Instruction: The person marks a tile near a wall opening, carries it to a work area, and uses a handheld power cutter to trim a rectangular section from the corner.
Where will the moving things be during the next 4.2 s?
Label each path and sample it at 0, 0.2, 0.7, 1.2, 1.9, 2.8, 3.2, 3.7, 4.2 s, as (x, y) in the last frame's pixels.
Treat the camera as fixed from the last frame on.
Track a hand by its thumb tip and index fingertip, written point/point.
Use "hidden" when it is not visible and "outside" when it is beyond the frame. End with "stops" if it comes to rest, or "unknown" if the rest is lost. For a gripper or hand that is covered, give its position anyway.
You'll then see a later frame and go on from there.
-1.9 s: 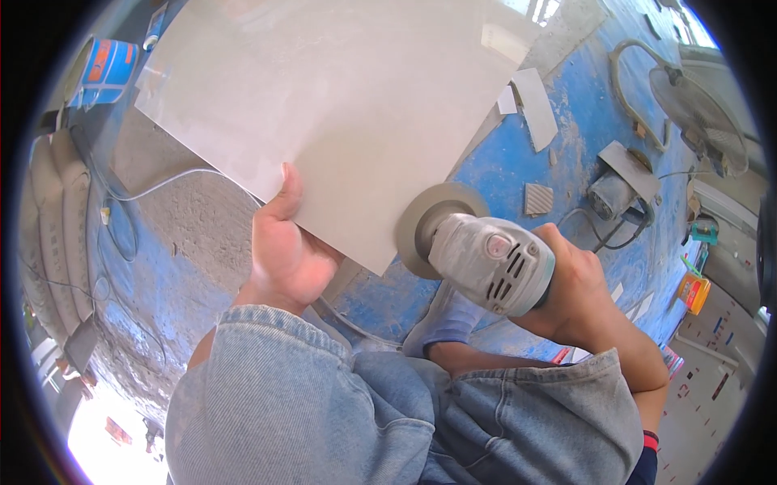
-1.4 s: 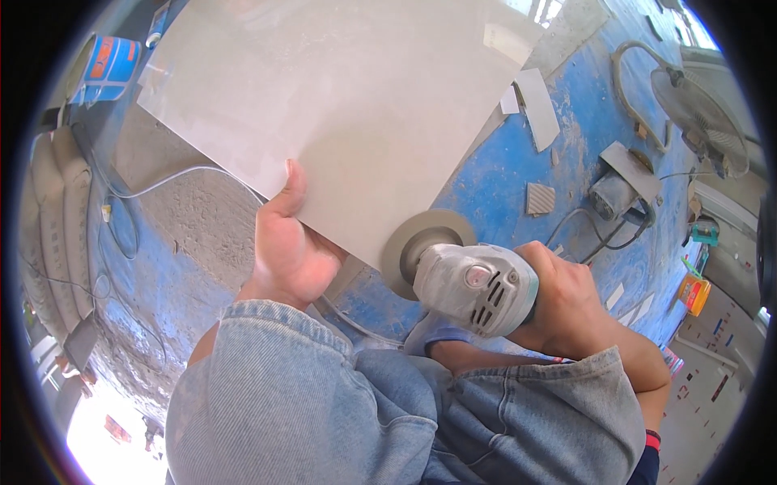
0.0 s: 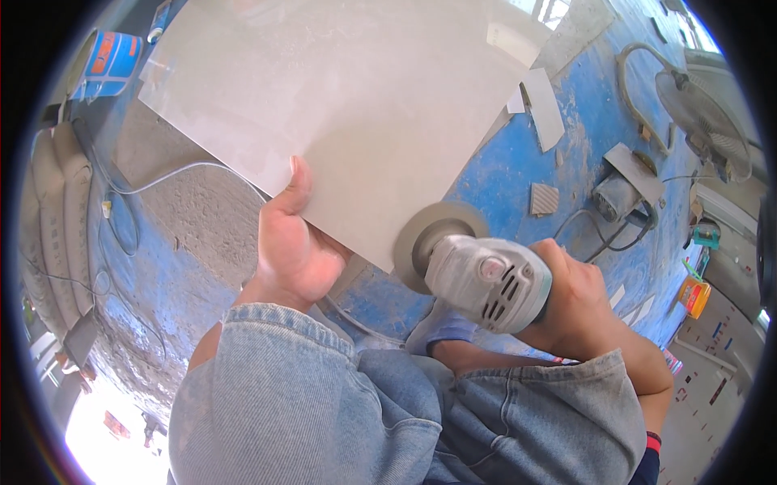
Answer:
large beige ceramic tile: hidden hidden (341, 90) (346, 83) (352, 74) (319, 72) (318, 79) (317, 86) (320, 87)
handheld angle grinder: (482, 278) (501, 243) (498, 236) (530, 186) (556, 143) (479, 197) (443, 204) (434, 191) (453, 164)
right hand: (496, 319)/(530, 267) (521, 290)/(545, 240) (523, 287)/(545, 233) (549, 247)/(565, 197) (571, 201)/(574, 156) (494, 238)/(503, 198) (463, 234)/(468, 191) (457, 224)/(463, 183) (468, 204)/(480, 170)

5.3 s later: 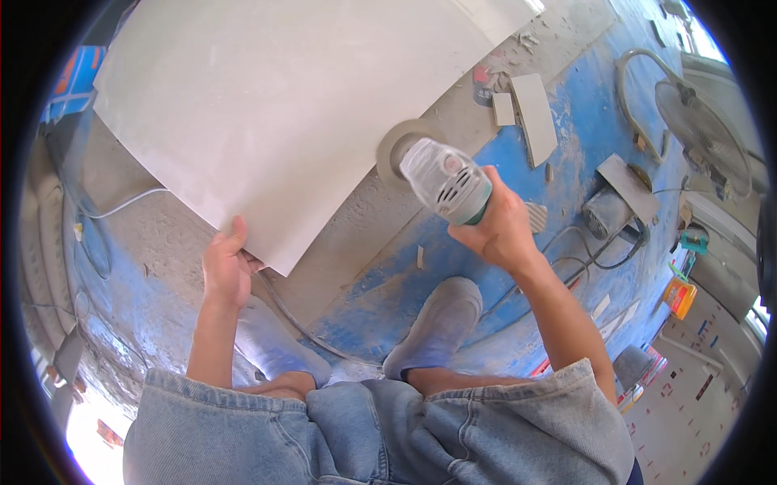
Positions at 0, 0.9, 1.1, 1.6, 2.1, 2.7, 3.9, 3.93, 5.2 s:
large beige ceramic tile: (291, 92) (287, 96) (289, 95) (287, 96) (283, 88) (277, 85) (283, 67) stops
handheld angle grinder: (442, 177) (469, 148) (444, 174) (477, 139) (471, 138) (465, 139) (461, 142) (457, 149) (510, 102)
left hand: (236, 214)/(255, 214) (235, 214)/(252, 213) (236, 212)/(254, 211) (234, 212)/(253, 212) (232, 214)/(250, 214) (233, 216)/(252, 215) (297, 44)/outside (304, 40)/outside (333, 13)/outside
right hand: (456, 223)/(474, 185) (475, 197)/(493, 163) (463, 216)/(483, 180) (480, 187)/(500, 156) (480, 187)/(501, 156) (482, 188)/(496, 151) (486, 184)/(502, 150) (484, 188)/(499, 152) (522, 143)/(535, 115)

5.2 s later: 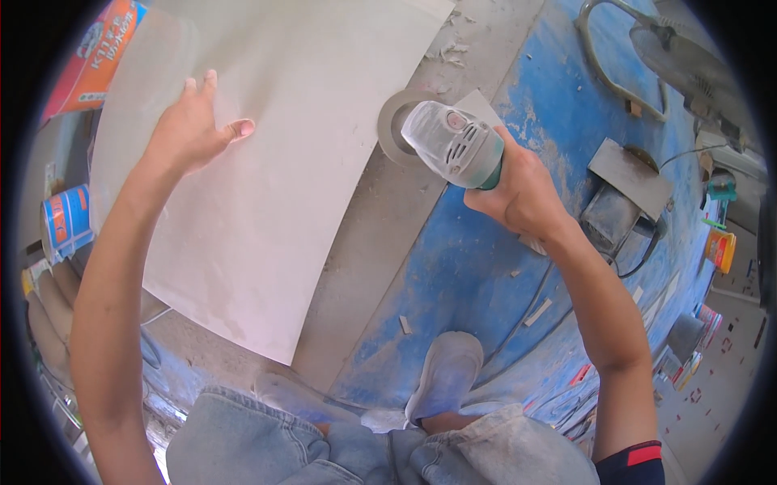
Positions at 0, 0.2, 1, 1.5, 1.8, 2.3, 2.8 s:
handheld angle grinder: (449, 142) (457, 125) (465, 106) (454, 114) (449, 110) (472, 80) (456, 95)
right hand: (474, 188)/(484, 145) (485, 173)/(488, 132) (484, 157)/(495, 118) (482, 161)/(490, 120) (478, 159)/(488, 115) (492, 129)/(496, 88) (485, 143)/(486, 100)

